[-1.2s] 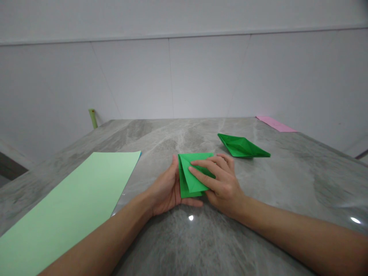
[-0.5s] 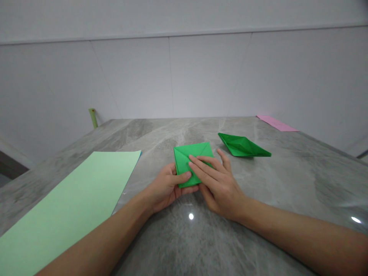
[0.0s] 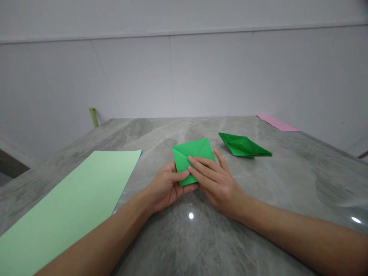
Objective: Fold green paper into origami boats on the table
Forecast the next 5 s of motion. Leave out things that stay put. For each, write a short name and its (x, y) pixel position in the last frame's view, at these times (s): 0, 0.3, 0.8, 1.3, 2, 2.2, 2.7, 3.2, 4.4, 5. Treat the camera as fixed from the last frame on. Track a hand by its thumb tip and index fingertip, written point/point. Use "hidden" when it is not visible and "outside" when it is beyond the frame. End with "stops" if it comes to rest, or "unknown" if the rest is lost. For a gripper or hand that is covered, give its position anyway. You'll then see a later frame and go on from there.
flat folded green origami paper: (194, 161) (195, 161) (193, 159) (193, 161) (192, 168) (193, 169) (187, 163) (189, 162) (192, 159) (203, 157)
left hand: (192, 172)/(196, 161) (195, 175)/(198, 161) (195, 170)/(195, 162) (194, 166)/(196, 162) (196, 170)/(194, 165) (196, 170)/(194, 165) (190, 162)/(190, 162) (190, 167)/(195, 169) (195, 169)/(197, 180) (187, 159)/(184, 169)
right hand: (200, 179)/(188, 171) (202, 180)/(186, 172) (202, 164)/(198, 162) (199, 167)/(199, 174) (195, 174)/(193, 171) (195, 174)/(193, 171) (194, 171)/(198, 177) (197, 166)/(200, 173) (201, 161)/(204, 168) (200, 165)/(200, 163)

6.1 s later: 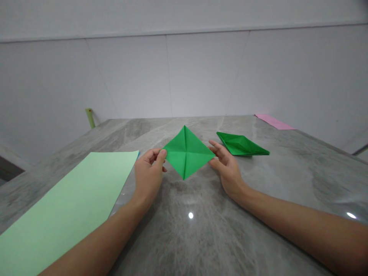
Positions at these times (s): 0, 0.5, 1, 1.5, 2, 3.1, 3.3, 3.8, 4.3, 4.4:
flat folded green origami paper: (186, 153) (199, 170) (200, 172) (199, 172) (200, 173) (199, 184) (199, 182) (195, 182) (198, 179) (197, 180)
left hand: (166, 151)/(166, 154) (181, 163)/(183, 161) (181, 158)/(183, 161) (181, 157)/(180, 158) (181, 161)/(179, 159) (194, 174)/(189, 178) (194, 172)/(189, 175) (199, 176)/(196, 174) (199, 180)/(196, 173) (198, 180)/(195, 173)

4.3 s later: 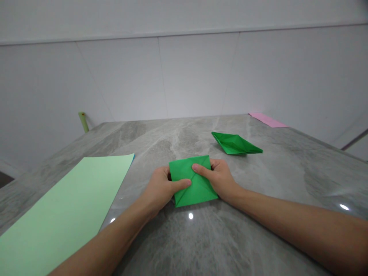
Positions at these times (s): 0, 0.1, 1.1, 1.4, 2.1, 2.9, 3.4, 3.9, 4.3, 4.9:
flat folded green origami paper: (193, 181) (192, 181) (192, 178) (193, 179) (194, 175) (192, 175) (188, 173) (187, 179) (186, 183) (187, 185)
left hand: (194, 182)/(191, 174) (193, 182)/(190, 174) (193, 182)/(191, 187) (193, 185)/(186, 192) (189, 198)/(188, 195) (190, 178)/(188, 178) (187, 175)/(186, 173) (191, 180)/(188, 178) (190, 185)/(188, 180) (191, 186)/(188, 181)
right hand: (191, 168)/(192, 172) (191, 168)/(191, 172) (187, 176)/(188, 169) (188, 176)/(189, 169) (190, 173)/(191, 166) (190, 174)/(188, 164) (189, 173)/(187, 165) (189, 180)/(187, 170) (190, 181)/(188, 164) (193, 177)/(189, 157)

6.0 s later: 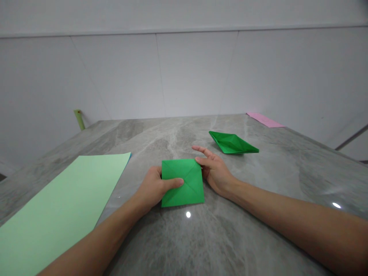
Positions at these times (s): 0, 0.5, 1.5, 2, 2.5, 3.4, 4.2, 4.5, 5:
flat folded green origami paper: (182, 182) (182, 179) (192, 163) (186, 172) (185, 174) (185, 183) (184, 185) (186, 181) (193, 166)
left hand: (186, 183)/(184, 178) (185, 179)/(183, 174) (182, 177)/(179, 176) (185, 176)/(184, 177) (185, 175)/(184, 175) (186, 179)/(186, 180) (186, 180)/(188, 179) (187, 179)/(187, 179) (187, 175)/(179, 186)
right hand: (194, 159)/(192, 148) (188, 169)/(185, 169) (192, 157)/(192, 156) (187, 173)/(184, 169) (185, 179)/(181, 167) (188, 177)/(184, 174) (197, 156)/(196, 168) (186, 175)/(184, 171) (191, 161)/(192, 160)

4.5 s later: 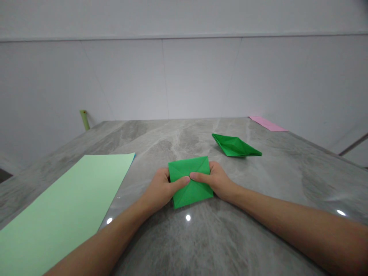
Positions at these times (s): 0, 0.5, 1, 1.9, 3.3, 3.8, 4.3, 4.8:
flat folded green origami paper: (190, 182) (198, 168) (198, 163) (199, 191) (189, 164) (189, 164) (193, 171) (191, 167)
left hand: (192, 180)/(191, 180) (192, 176)/(183, 187) (180, 170)/(176, 187) (192, 179)/(184, 192) (184, 166)/(185, 166) (187, 170)/(186, 167) (192, 177)/(191, 172) (186, 169)/(180, 178)
right hand: (191, 176)/(188, 173) (196, 163)/(196, 162) (200, 162)/(198, 158) (193, 172)/(191, 168) (193, 171)/(190, 171) (193, 171)/(192, 171) (195, 167)/(194, 167) (206, 151)/(205, 158)

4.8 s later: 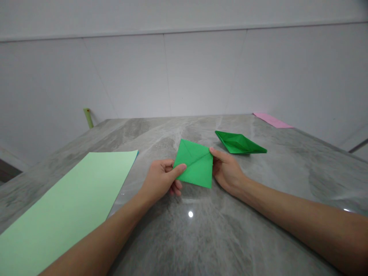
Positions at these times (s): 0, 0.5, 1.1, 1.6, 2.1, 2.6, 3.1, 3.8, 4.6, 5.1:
flat folded green origami paper: (194, 163) (189, 149) (186, 162) (190, 169) (192, 170) (190, 172) (190, 174) (186, 176) (187, 180) (186, 180)
left hand: (188, 165)/(183, 175) (174, 154)/(173, 156) (177, 155)/(172, 149) (184, 163)/(182, 163) (187, 165)/(187, 170) (180, 156)/(183, 167) (177, 160)/(179, 161) (175, 154)/(179, 157) (176, 159)/(178, 161) (176, 158)/(179, 160)
right hand: (209, 148)/(208, 155) (211, 146)/(211, 155) (196, 164)/(196, 168) (194, 168)/(192, 169) (196, 166)/(194, 167) (194, 168)/(187, 162) (194, 170)/(186, 163) (204, 178)/(183, 166) (198, 183)/(177, 174) (199, 184)/(177, 175)

